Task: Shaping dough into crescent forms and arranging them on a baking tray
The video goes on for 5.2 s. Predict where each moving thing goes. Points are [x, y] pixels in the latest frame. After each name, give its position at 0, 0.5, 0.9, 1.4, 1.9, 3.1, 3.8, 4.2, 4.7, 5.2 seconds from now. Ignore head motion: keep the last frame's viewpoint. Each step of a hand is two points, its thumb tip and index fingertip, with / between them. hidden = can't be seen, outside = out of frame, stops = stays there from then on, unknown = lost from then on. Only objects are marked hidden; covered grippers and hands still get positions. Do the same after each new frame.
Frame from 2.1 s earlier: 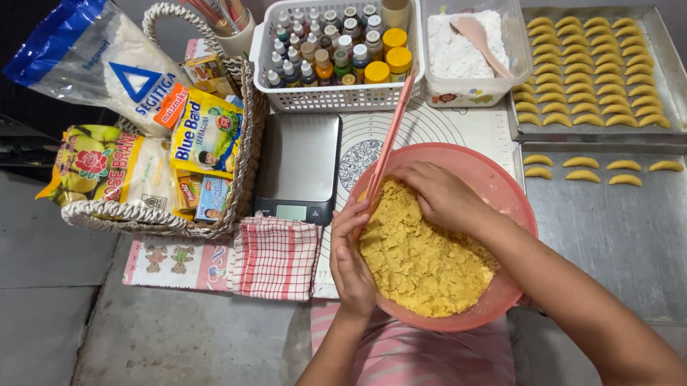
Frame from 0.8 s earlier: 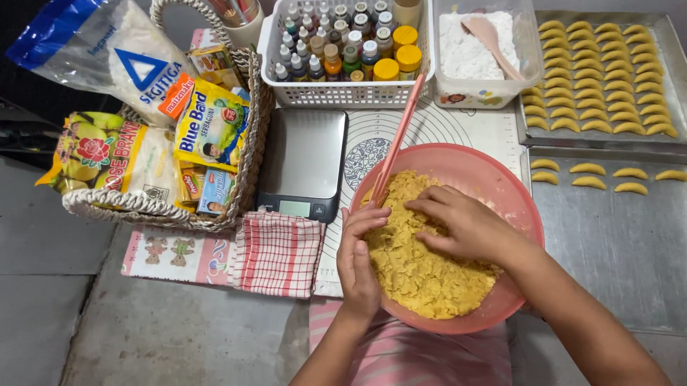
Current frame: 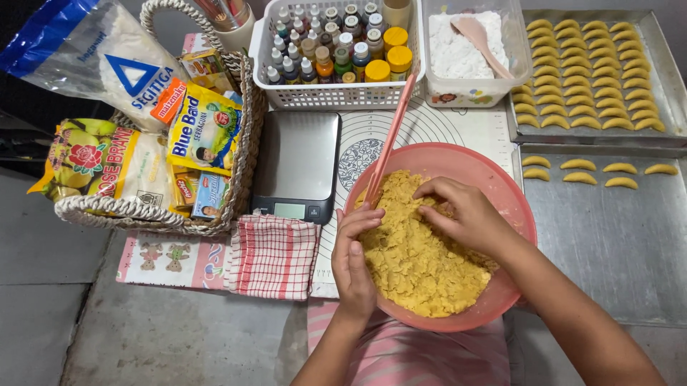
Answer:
small yellow dough piece: hidden [433, 208] [433, 214] [424, 222] [422, 219] [428, 217] [432, 219] stops
right hand: [419, 212]/[417, 196] [420, 215]/[412, 203] [418, 219]/[416, 206] [417, 235]/[404, 220] [415, 232]/[404, 217] [419, 228]/[414, 218] [421, 233]/[419, 226] [428, 228]/[424, 224] [426, 228]/[410, 224] [427, 223]/[413, 207]

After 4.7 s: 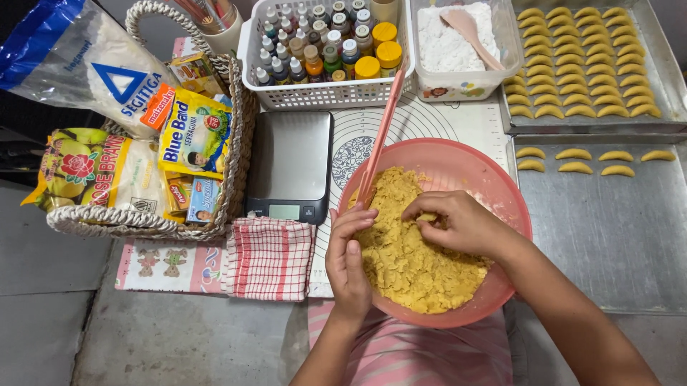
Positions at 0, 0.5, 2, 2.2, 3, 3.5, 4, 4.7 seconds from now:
small yellow dough piece: [426, 218] [428, 215] [407, 283] [400, 281] [404, 285] [410, 289] [422, 301] [418, 293]
left hand: [349, 241]/[374, 227] [351, 240]/[374, 227] [390, 237]/[417, 224] [376, 238]/[402, 218] [379, 245]/[415, 232] [398, 256]/[426, 245] [388, 266]/[468, 283] [385, 259]/[447, 264]
right hand: [420, 225]/[404, 222] [421, 221]/[406, 205] [425, 288]/[424, 271] [407, 292]/[413, 269] [412, 298]/[440, 227] [415, 304]/[438, 216] [420, 282]/[435, 216] [427, 316]/[456, 216]

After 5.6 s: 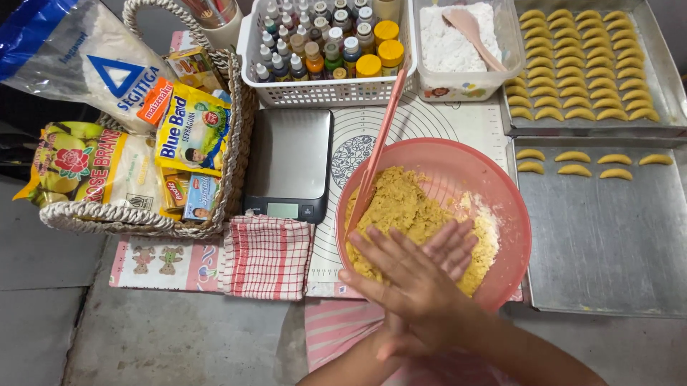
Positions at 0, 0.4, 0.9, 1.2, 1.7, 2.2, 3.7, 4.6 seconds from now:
left hand: [398, 247]/[442, 213] [399, 277]/[426, 235] [375, 311]/[366, 228] [385, 233]/[432, 210] [394, 240]/[434, 215] [387, 230]/[430, 205] [381, 268]/[420, 220] [389, 234]/[431, 204]
right hand: [385, 363]/[344, 277] [381, 363]/[342, 270] outside/[325, 301] [394, 353]/[354, 257] [377, 377]/[331, 292] [373, 325]/[359, 270] [360, 382]/[350, 262] [485, 267]/[394, 191]

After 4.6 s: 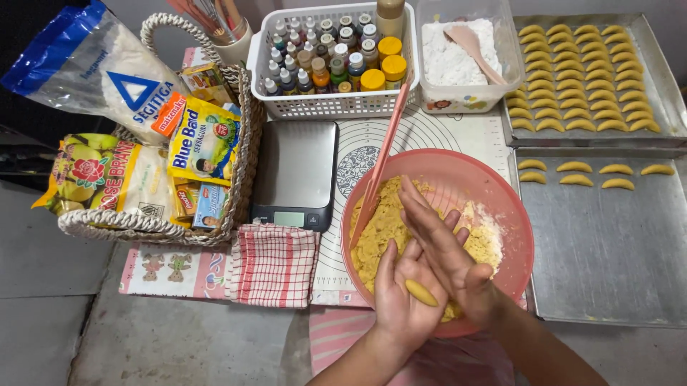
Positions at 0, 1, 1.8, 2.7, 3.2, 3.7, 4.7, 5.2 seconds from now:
small yellow dough piece: [421, 293] hidden hidden [423, 273] hidden hidden [437, 321] [476, 298]
left hand: [394, 240]/[435, 212] [378, 262]/[403, 210] [392, 242]/[444, 214] [381, 242]/[422, 218] [366, 319]/[432, 260] [371, 369]/[438, 292] [436, 332]/[470, 292] [446, 344]/[463, 276]
right hand: [487, 272]/[399, 199] [393, 277]/[411, 248] [386, 349]/[342, 250] [442, 311]/[405, 246] [412, 318]/[427, 272] [420, 313]/[428, 304] [443, 325]/[437, 304] [482, 298]/[485, 280]

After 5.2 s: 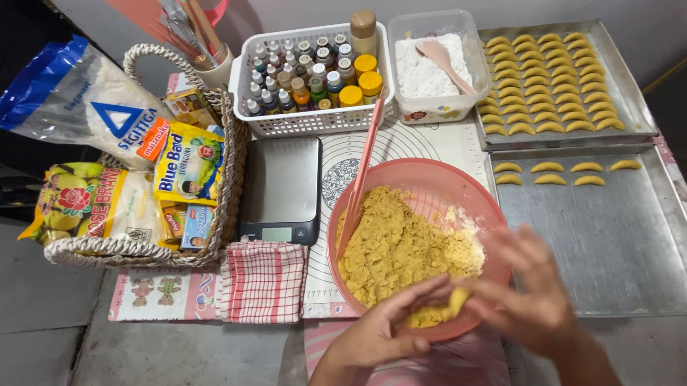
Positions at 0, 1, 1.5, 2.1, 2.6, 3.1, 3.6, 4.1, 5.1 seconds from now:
small yellow dough piece: [458, 299] [592, 230] [536, 257] [565, 257] [620, 198] [646, 174] stops
left hand: [429, 346]/[443, 278] [412, 297]/[415, 250] [391, 299]/[405, 251] [414, 298]/[424, 251] [421, 293]/[418, 245] [430, 287]/[429, 245] [428, 286]/[429, 248] [427, 286]/[428, 249] [379, 261]/[396, 249]
right hand: [465, 299]/[465, 280] [588, 233]/[596, 221] [529, 263]/[533, 256] [557, 265]/[567, 255] [609, 208]/[625, 191] [630, 183]/[657, 179] [624, 180]/[651, 181] [630, 192]/[660, 176] [437, 289]/[434, 269]

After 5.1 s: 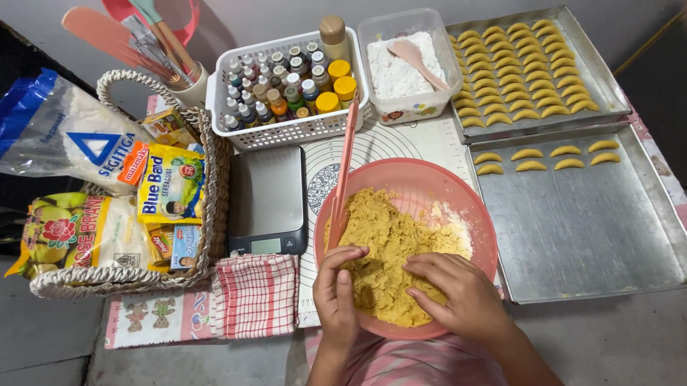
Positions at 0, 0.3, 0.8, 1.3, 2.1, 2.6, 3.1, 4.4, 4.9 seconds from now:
small yellow dough piece: hidden hidden hidden hidden hidden [389, 210] [393, 204] [395, 222] [398, 226]
left hand: [343, 270]/[361, 255] [325, 279]/[349, 257] [312, 283]/[326, 254] [315, 283]/[329, 255] [318, 281]/[334, 254] stops
right hand: [408, 290]/[405, 271] [413, 285]/[408, 263] [396, 251]/[383, 225] [383, 251]/[375, 229] [384, 237]/[378, 223] [387, 217]/[380, 209] [401, 210]/[386, 202] [393, 230]/[385, 220] [392, 236]/[388, 222]

